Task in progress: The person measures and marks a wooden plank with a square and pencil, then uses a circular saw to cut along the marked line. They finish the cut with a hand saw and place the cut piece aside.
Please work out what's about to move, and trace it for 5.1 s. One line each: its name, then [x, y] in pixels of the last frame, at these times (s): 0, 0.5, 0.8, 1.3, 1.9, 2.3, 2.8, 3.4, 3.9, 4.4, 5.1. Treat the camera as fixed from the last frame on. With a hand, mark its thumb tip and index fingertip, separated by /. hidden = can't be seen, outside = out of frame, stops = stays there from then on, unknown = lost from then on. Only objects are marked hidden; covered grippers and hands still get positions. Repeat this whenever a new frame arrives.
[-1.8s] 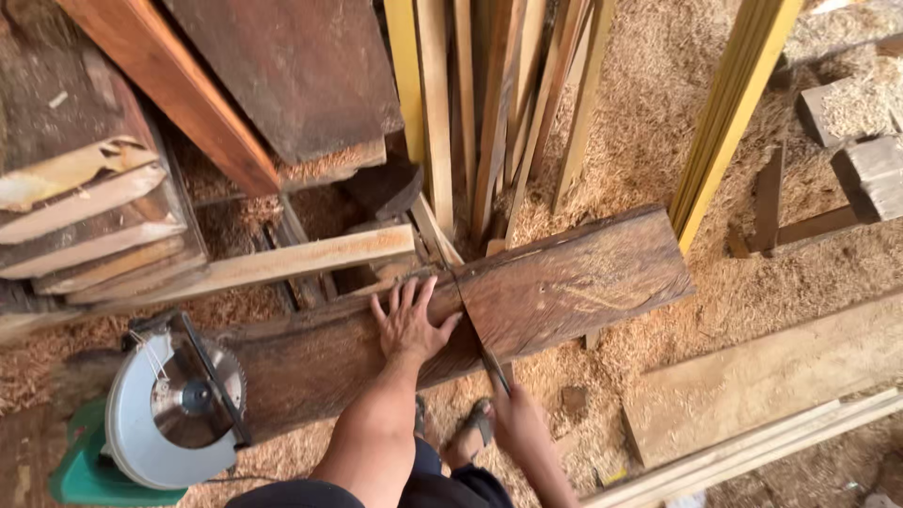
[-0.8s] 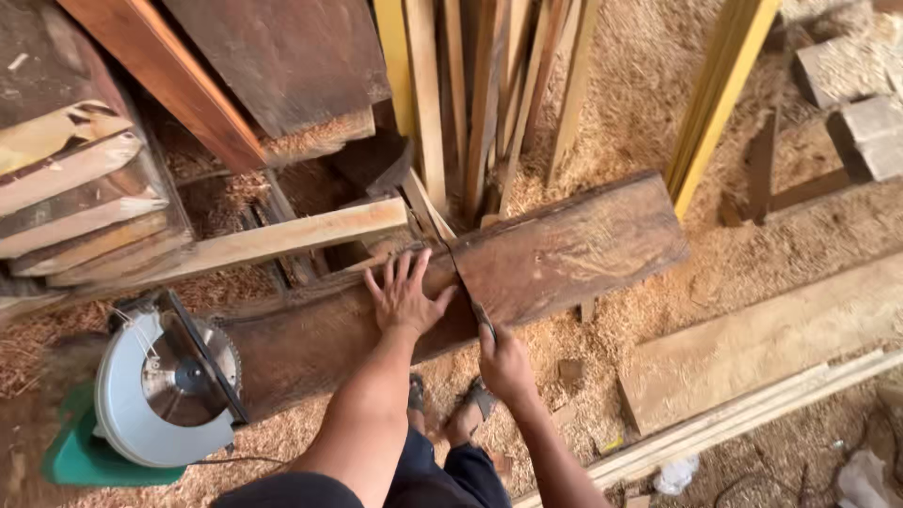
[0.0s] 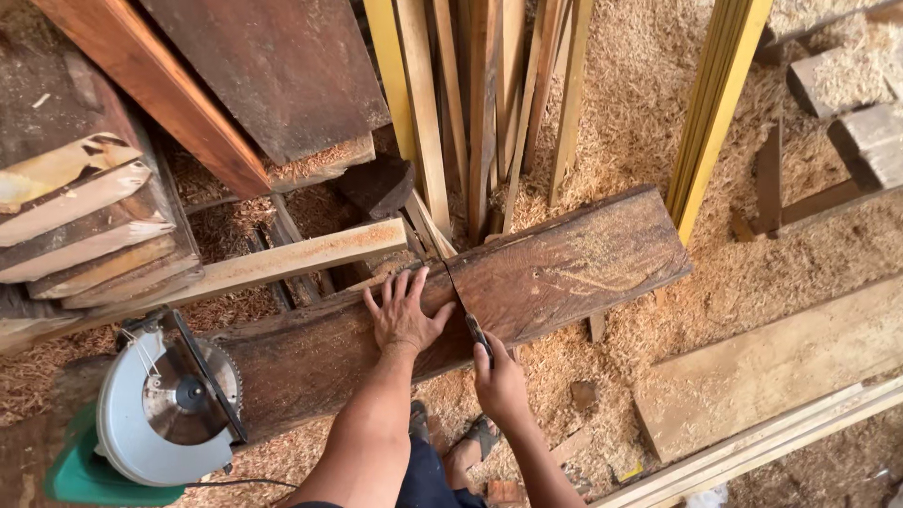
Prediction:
hand saw with black handle: [464, 308] [495, 382] [486, 363] [473, 328] [485, 362] [458, 299] [457, 303] [461, 308] [463, 311] [460, 302] [502, 404]
right hand: [477, 344]/[482, 330] [509, 423]/[513, 413] [511, 419]/[513, 410] [491, 385]/[493, 382] [508, 423]/[511, 416] [474, 346]/[478, 348] [478, 352]/[481, 352] [484, 363]/[485, 359] [485, 361]/[486, 372] [481, 348]/[481, 360] [524, 455]/[530, 446]

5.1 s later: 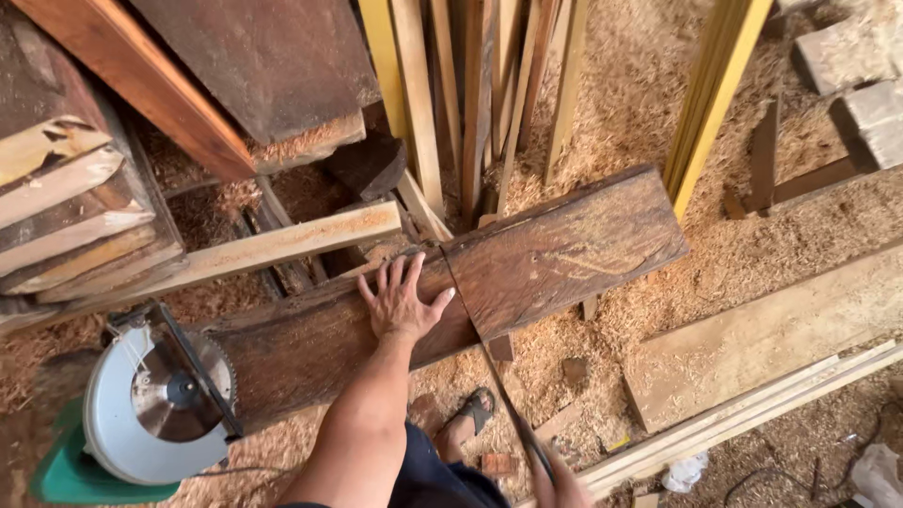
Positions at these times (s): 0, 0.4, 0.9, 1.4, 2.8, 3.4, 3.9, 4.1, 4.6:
hand saw with black handle: [499, 384] [467, 311] [460, 306] [473, 331] [485, 351] [484, 362] [475, 352] [512, 428] [505, 419]
left hand: [451, 295]/[420, 254] [451, 294]/[418, 252] [449, 294]/[417, 252] [448, 294]/[417, 251] [448, 292]/[417, 250] [518, 262]/[492, 215] [518, 264]/[490, 220] stops
right hand: [522, 433]/[527, 423] [490, 360]/[491, 369] [486, 349]/[485, 342] [496, 383]/[496, 388] [514, 416]/[512, 419] [512, 417]/[509, 419] [502, 411]/[498, 409] [530, 458]/[540, 441] [529, 466]/[536, 460]

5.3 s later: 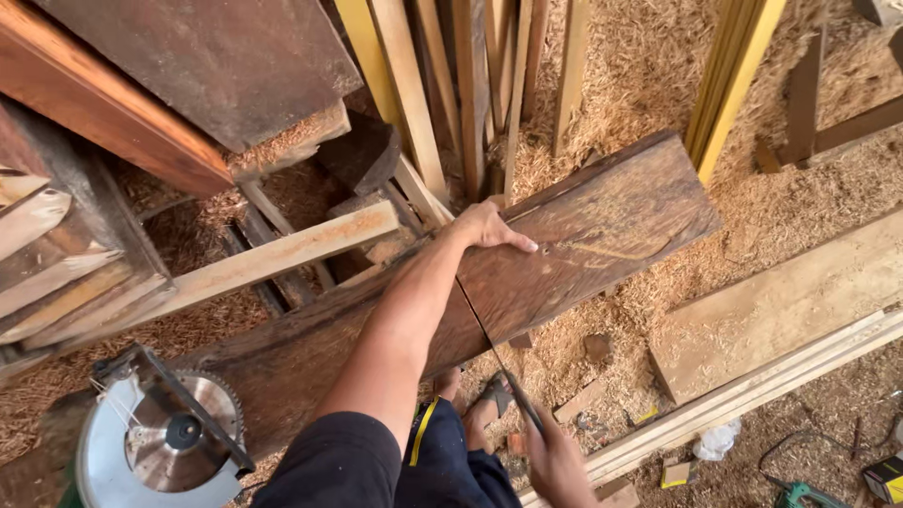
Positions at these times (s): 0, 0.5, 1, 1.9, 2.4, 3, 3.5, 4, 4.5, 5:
hand saw with black handle: [499, 361] [501, 369] [499, 377] [530, 420] [593, 446] [641, 315] hidden hidden hidden [167, 430]
short dark wooden plank piece: [590, 236] [587, 238] [575, 243] [576, 258] [559, 248] [520, 251] [526, 287] [563, 295] [531, 230] outside
left hand: [531, 253]/[500, 209] [530, 252]/[488, 214] [526, 253]/[484, 222] [579, 277]/[561, 249] [558, 269]/[532, 235] [528, 264]/[485, 256] [536, 285]/[497, 285] [554, 308]/[517, 312] [508, 290]/[467, 261] outside/[36, 405]
right hand: [528, 415]/[527, 403] [531, 420]/[532, 404] [526, 425]/[529, 417] [553, 466]/[557, 447] outside [640, 360]/[650, 341] [552, 314]/[522, 321] [589, 327]/[568, 326] [579, 302]/[605, 229] outside/[144, 412]

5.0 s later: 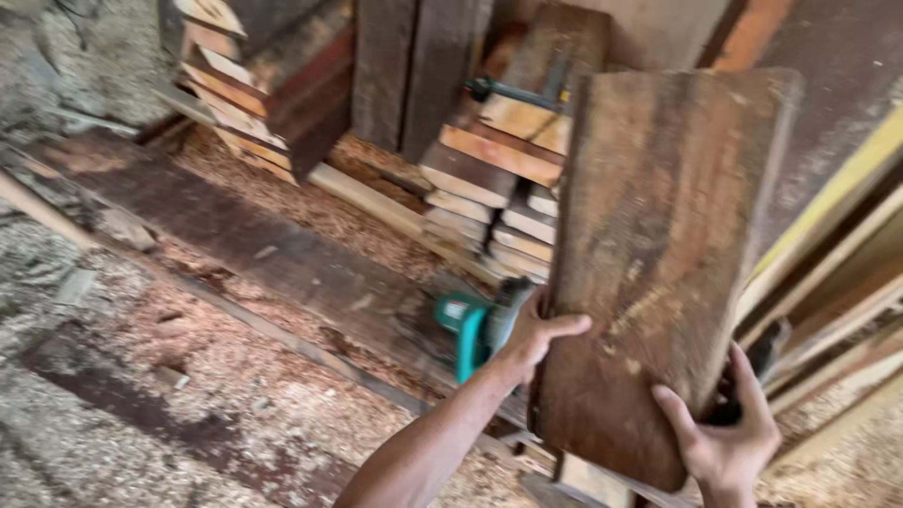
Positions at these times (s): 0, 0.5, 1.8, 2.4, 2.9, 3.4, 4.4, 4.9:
hand saw with black handle: [762, 356] [535, 209] [296, 113] [306, 60] [296, 48] [286, 24] outside [314, 9]
short dark wooden plank piece: [660, 275] [421, 194] [175, 95] [198, 3] outside outside outside outside
left hand: [587, 325]/[566, 289] [385, 272]/[389, 242] [174, 167]/[194, 162] [182, 34]/[208, 57] outside/[219, 14] [162, 20]/outside outside outside
right hand: [661, 386]/[731, 342] [476, 294]/[516, 231] [255, 189]/[283, 128] [262, 78]/[287, 50] [256, 42]/[283, 29] [241, 16]/[273, 4] outside outside

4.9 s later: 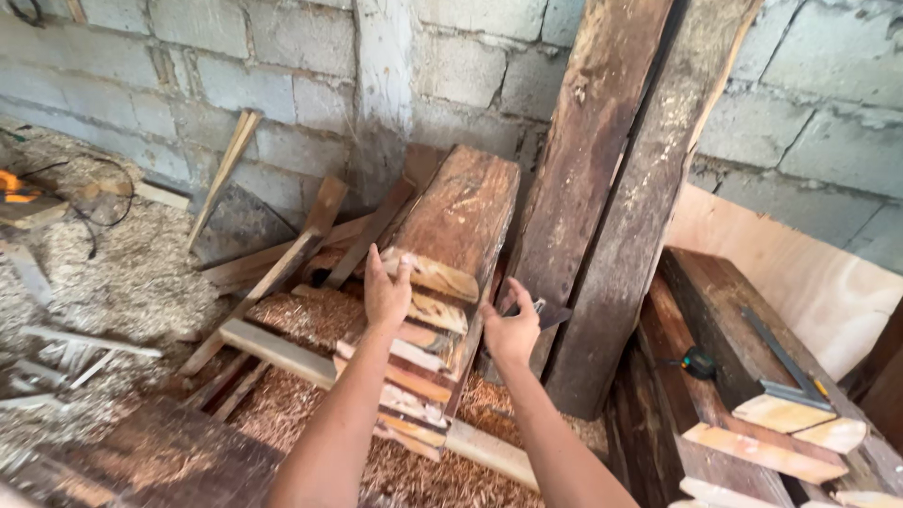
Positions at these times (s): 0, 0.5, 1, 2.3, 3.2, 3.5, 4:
hand saw with black handle: [542, 313] [564, 373] outside outside [842, 426] [879, 457] [879, 457]
short dark wooden plank piece: [457, 219] [458, 238] stops
left hand: [407, 257]/[371, 241] [416, 339]/[388, 313] [578, 452]/[543, 401] outside outside/[773, 485] [820, 485]/[775, 445] [700, 370]/[698, 342]
right hand: [485, 304]/[511, 279] [515, 377]/[545, 336] outside outside [865, 486]/[880, 490] [866, 438]/[874, 436] [783, 378]/[792, 379]

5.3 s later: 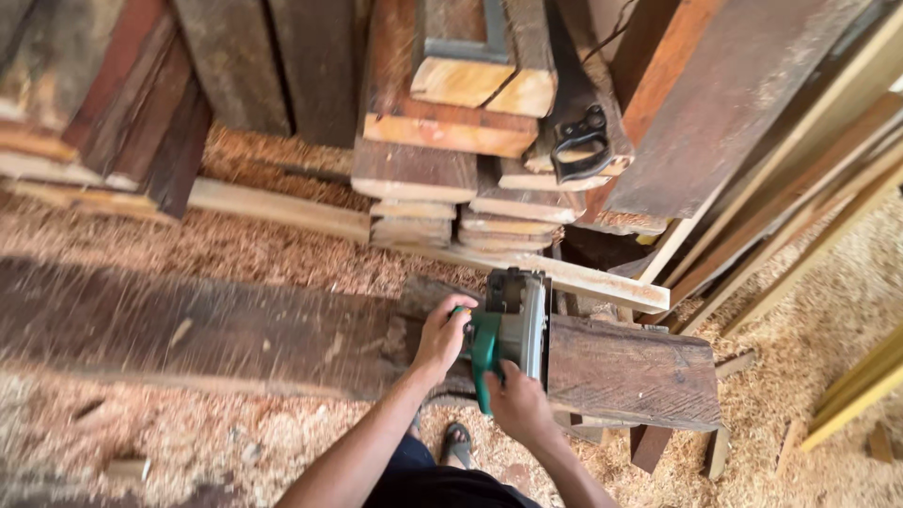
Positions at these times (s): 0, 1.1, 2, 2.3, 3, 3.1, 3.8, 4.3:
green and grey circular saw: [502, 339] [339, 333] [299, 329] [295, 319] stops
green and black tape measure: [459, 313] [260, 349] [256, 298] [279, 281] [466, 330] [474, 340] [523, 371] [504, 339]
left hand: [469, 311]/[476, 307] [315, 318]/[312, 322] [272, 292]/[255, 292] [284, 275]/[288, 251] [487, 335]/[472, 330] [492, 341]/[481, 337] [533, 371]/[521, 375] [513, 343]/[504, 342]
right hand: [489, 373]/[497, 369] [309, 355]/[331, 338] [274, 316]/[283, 309] [309, 286]/[312, 275] [582, 332]/[581, 335] [640, 342]/[629, 343] [634, 374]/[623, 375] [631, 346]/[622, 356]

